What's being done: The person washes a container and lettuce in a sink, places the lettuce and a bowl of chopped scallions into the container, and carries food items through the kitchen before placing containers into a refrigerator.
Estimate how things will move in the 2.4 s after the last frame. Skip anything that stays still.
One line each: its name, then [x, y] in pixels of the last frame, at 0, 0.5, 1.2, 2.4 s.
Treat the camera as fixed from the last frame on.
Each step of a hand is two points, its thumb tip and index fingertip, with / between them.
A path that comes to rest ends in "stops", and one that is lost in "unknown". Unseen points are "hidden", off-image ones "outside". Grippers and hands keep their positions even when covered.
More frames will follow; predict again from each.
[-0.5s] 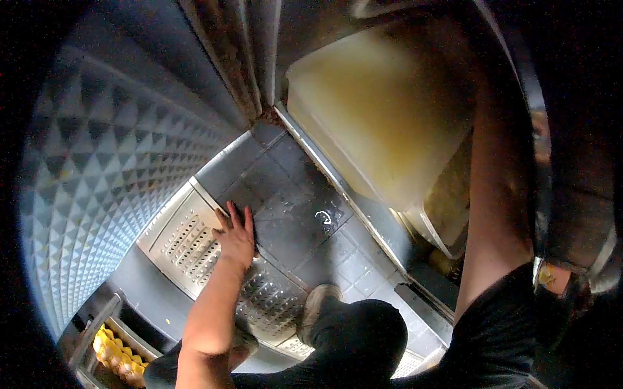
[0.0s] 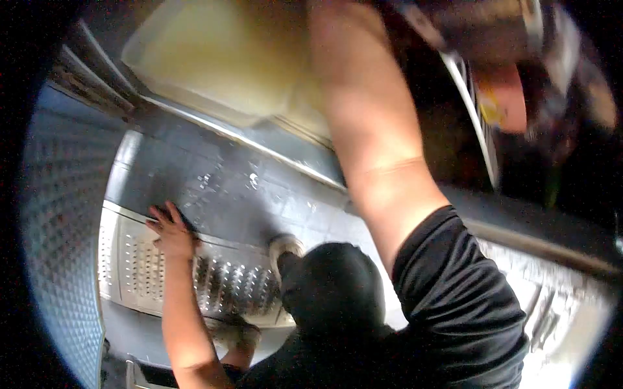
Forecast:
translucent plastic container with pale yellow contents: [229, 56] [222, 71] stops
right hand: outside [264, 204]/[259, 169] [356, 130]/[326, 135] [312, 326]/[309, 243]

